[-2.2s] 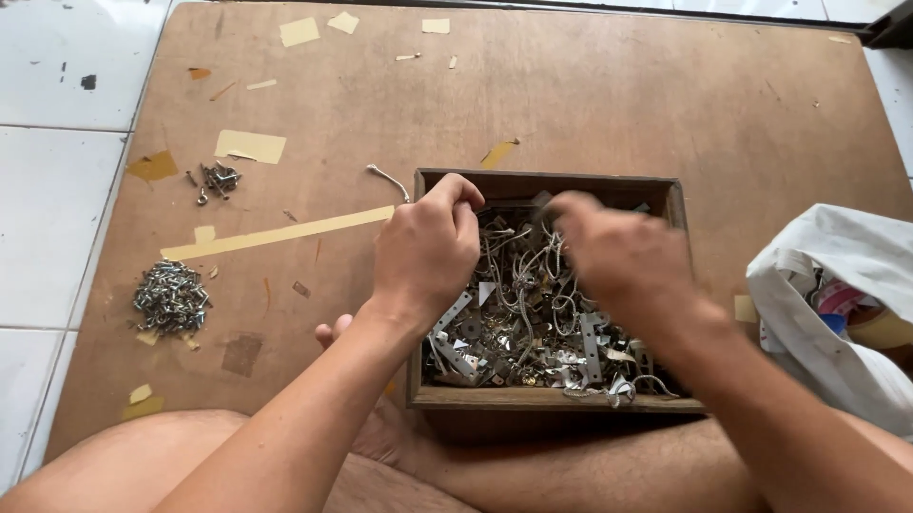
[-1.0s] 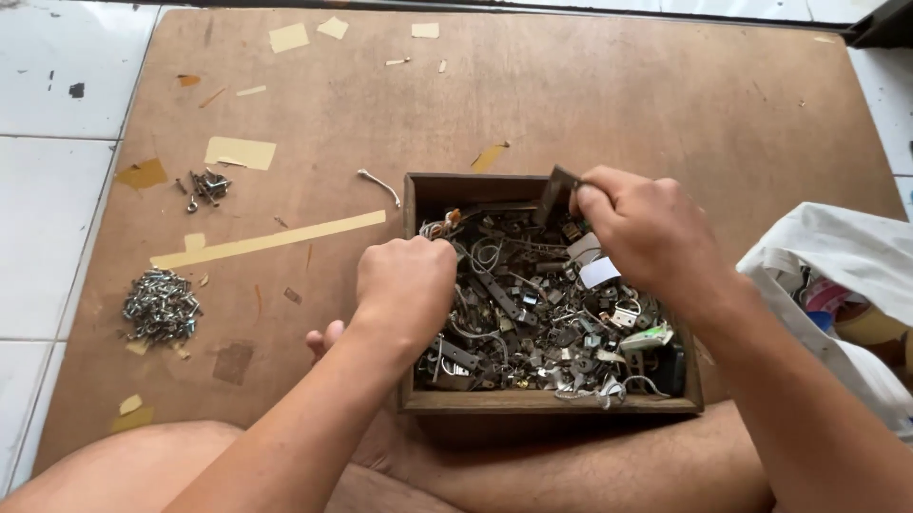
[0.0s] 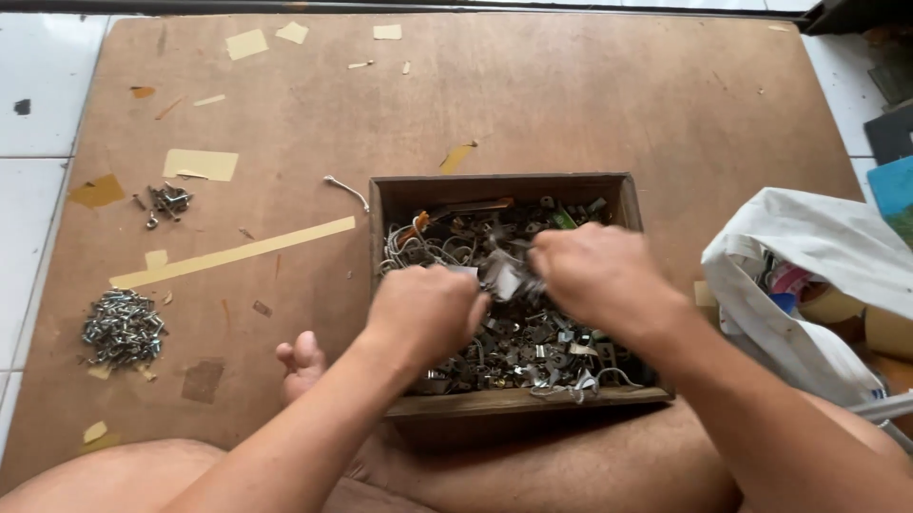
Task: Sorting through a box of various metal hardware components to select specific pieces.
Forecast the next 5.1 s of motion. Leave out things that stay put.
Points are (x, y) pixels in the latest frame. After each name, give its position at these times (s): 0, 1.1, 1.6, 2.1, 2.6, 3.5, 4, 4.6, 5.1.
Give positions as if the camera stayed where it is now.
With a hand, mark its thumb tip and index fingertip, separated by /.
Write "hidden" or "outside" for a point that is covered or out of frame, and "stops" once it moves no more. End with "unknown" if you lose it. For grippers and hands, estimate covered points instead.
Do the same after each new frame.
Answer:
left hand: (481, 300)/(462, 302) (502, 252)/(487, 247) (507, 260)/(499, 264) (505, 269)/(512, 266) (432, 328)/(427, 333) (469, 306)/(487, 296) (456, 225)/(476, 244) (462, 240)/(461, 270) (477, 320)/(476, 335)
right hand: (542, 245)/(537, 273) (516, 268)/(524, 287) (524, 266)/(527, 281) (508, 203)/(493, 216) (553, 326)/(539, 330) (547, 298)/(533, 298) (519, 282)/(530, 280) (508, 304)/(503, 277) (519, 275)/(509, 269)

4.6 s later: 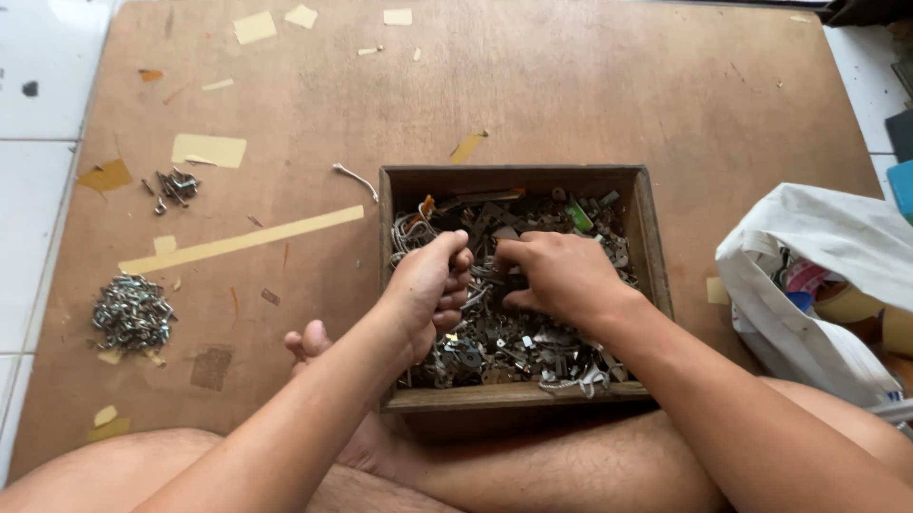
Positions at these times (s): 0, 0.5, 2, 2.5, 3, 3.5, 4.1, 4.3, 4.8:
left hand: (467, 232)/(466, 262) (480, 313)/(479, 328) (474, 234)/(478, 256) (474, 232)/(480, 256) (471, 234)/(476, 259) (471, 235)/(479, 260) (495, 256)/(508, 265) (499, 272)/(509, 265) (481, 276)/(500, 254)
right hand: (512, 297)/(507, 270) (524, 268)/(513, 262) (535, 277)/(528, 278) (529, 282)/(527, 280) (538, 283)/(537, 278) (524, 287)/(530, 288) (519, 248)/(513, 253) (535, 265)/(538, 267) (540, 241)/(548, 241)

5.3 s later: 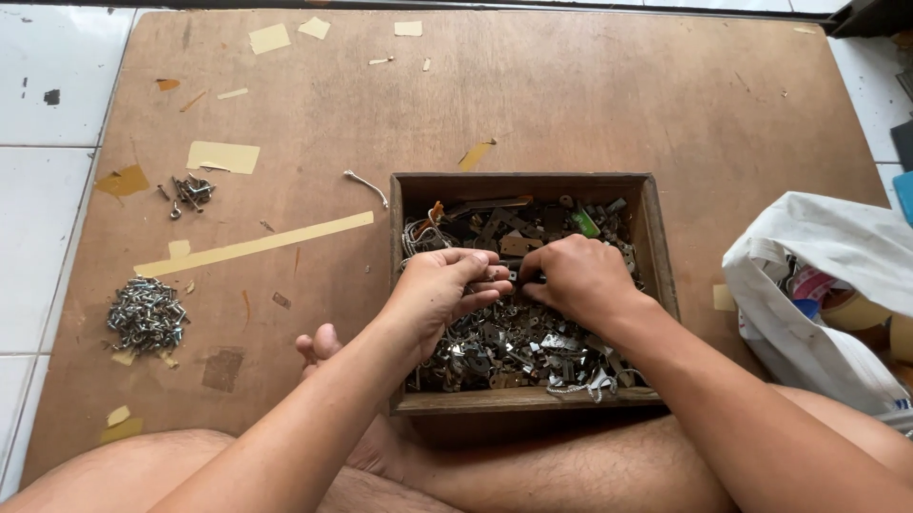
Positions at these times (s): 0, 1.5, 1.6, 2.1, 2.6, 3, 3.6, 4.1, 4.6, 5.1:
handful of small screws: hidden hidden hidden (467, 273) (467, 276) (467, 266) (460, 262) (450, 262) (444, 266) (457, 271)
left hand: (483, 256)/(497, 259) (471, 239)/(488, 241) (474, 241)/(489, 239) (480, 225)/(495, 223) (478, 227)/(505, 240) (488, 250)/(510, 206) (488, 237)/(492, 185) (471, 238)/(490, 206) (448, 207)/(475, 214) (459, 227)/(498, 223)
right hand: (534, 283)/(526, 277) (506, 263)/(487, 269) (490, 260)/(480, 270) (503, 254)/(494, 248) (516, 212)/(505, 224) (538, 224)/(527, 228) (539, 286)/(542, 276) (514, 302)/(521, 299) (517, 316)/(520, 320) (503, 259)/(506, 248)

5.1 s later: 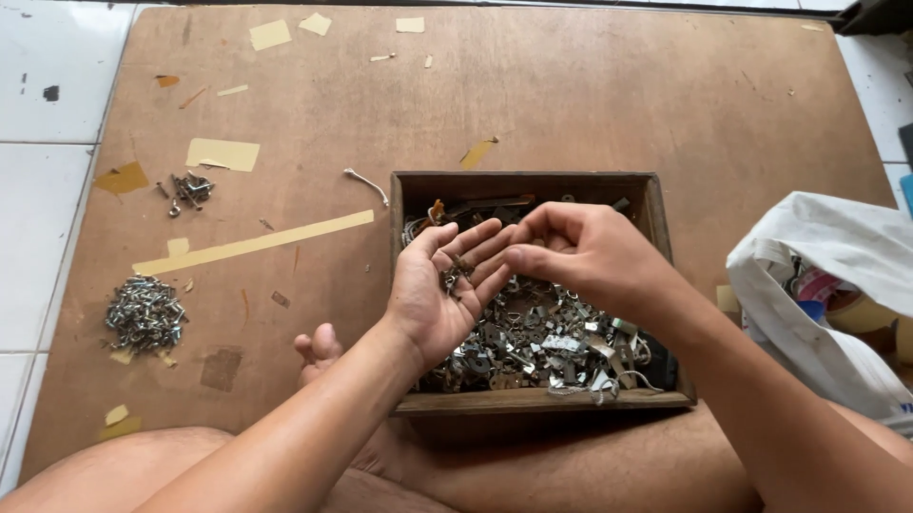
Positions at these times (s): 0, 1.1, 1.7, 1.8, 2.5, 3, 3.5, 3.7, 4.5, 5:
left hand: (458, 228)/(497, 224) (475, 238)/(504, 227) (464, 223)/(483, 211) (463, 225)/(482, 214) (463, 223)/(482, 210) (465, 224)/(482, 212) (461, 220)/(481, 209) (464, 221)/(484, 211) (441, 220)/(483, 213) (442, 220)/(484, 214)
right hand: (502, 261)/(504, 250) (538, 243)/(537, 252) (501, 316)/(499, 307) (510, 314)/(494, 310) (521, 294)/(522, 297) (514, 324)/(518, 319) (558, 291)/(540, 286) (556, 290)/(542, 286) (519, 310)/(522, 312) (530, 297)/(523, 289)

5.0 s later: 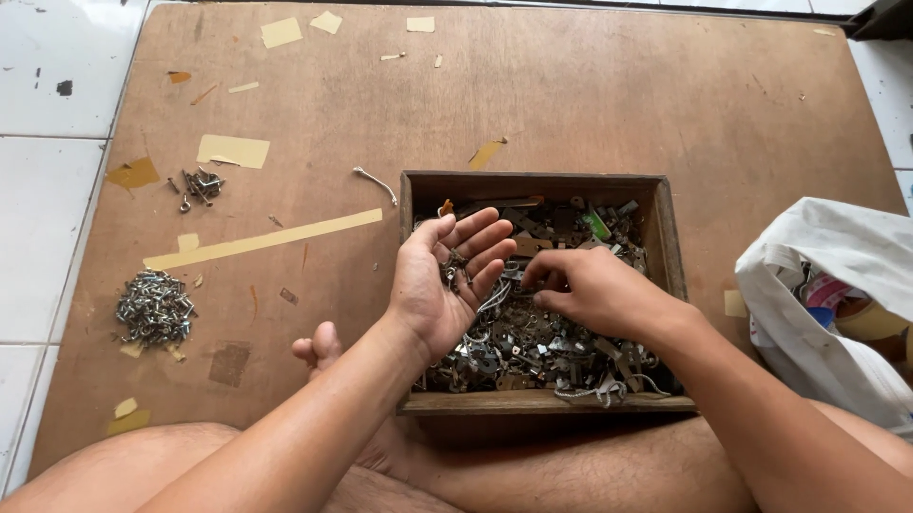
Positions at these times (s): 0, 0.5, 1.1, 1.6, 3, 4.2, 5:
dark metal rod: (541, 263) (541, 263) (541, 263) (524, 266) (533, 246) stops
left hand: (451, 219)/(493, 214) (449, 218)/(493, 215) (506, 308)/(528, 278) (465, 312)/(467, 321) (462, 302)/(471, 318) (463, 226)/(466, 250) (469, 223)/(475, 248)
right hand: (538, 297)/(531, 289) (577, 253)/(567, 251) (594, 272)/(583, 282) (546, 269)/(545, 283) (527, 293)/(520, 288) (522, 289)/(510, 285) (534, 293)/(540, 290)

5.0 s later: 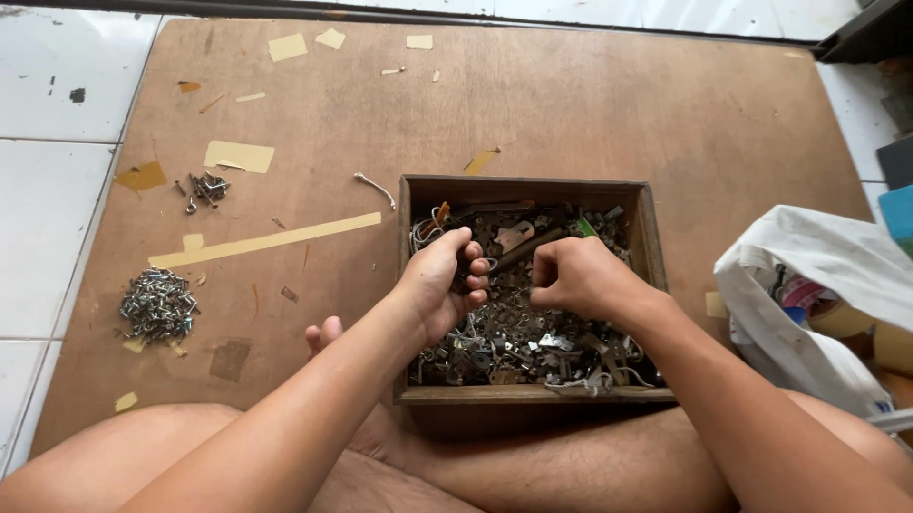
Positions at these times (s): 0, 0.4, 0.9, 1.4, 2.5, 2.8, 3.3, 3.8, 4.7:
left hand: (466, 228)/(473, 251) (470, 240)/(497, 261) (305, 170)/(293, 208) (167, 252)/(170, 258) (135, 266)/(120, 245) (122, 205)/(122, 197) (517, 306)/(513, 290) (427, 366)/(421, 335) (456, 294)/(475, 268)
right hand: (529, 295)/(535, 292) (543, 308)/(548, 299) (273, 199)/(283, 195) (221, 271)/(229, 267) (168, 196)/(151, 193) (385, 203)/(352, 181) (560, 251)/(551, 233) (532, 246)/(521, 239) (535, 335)/(528, 321)

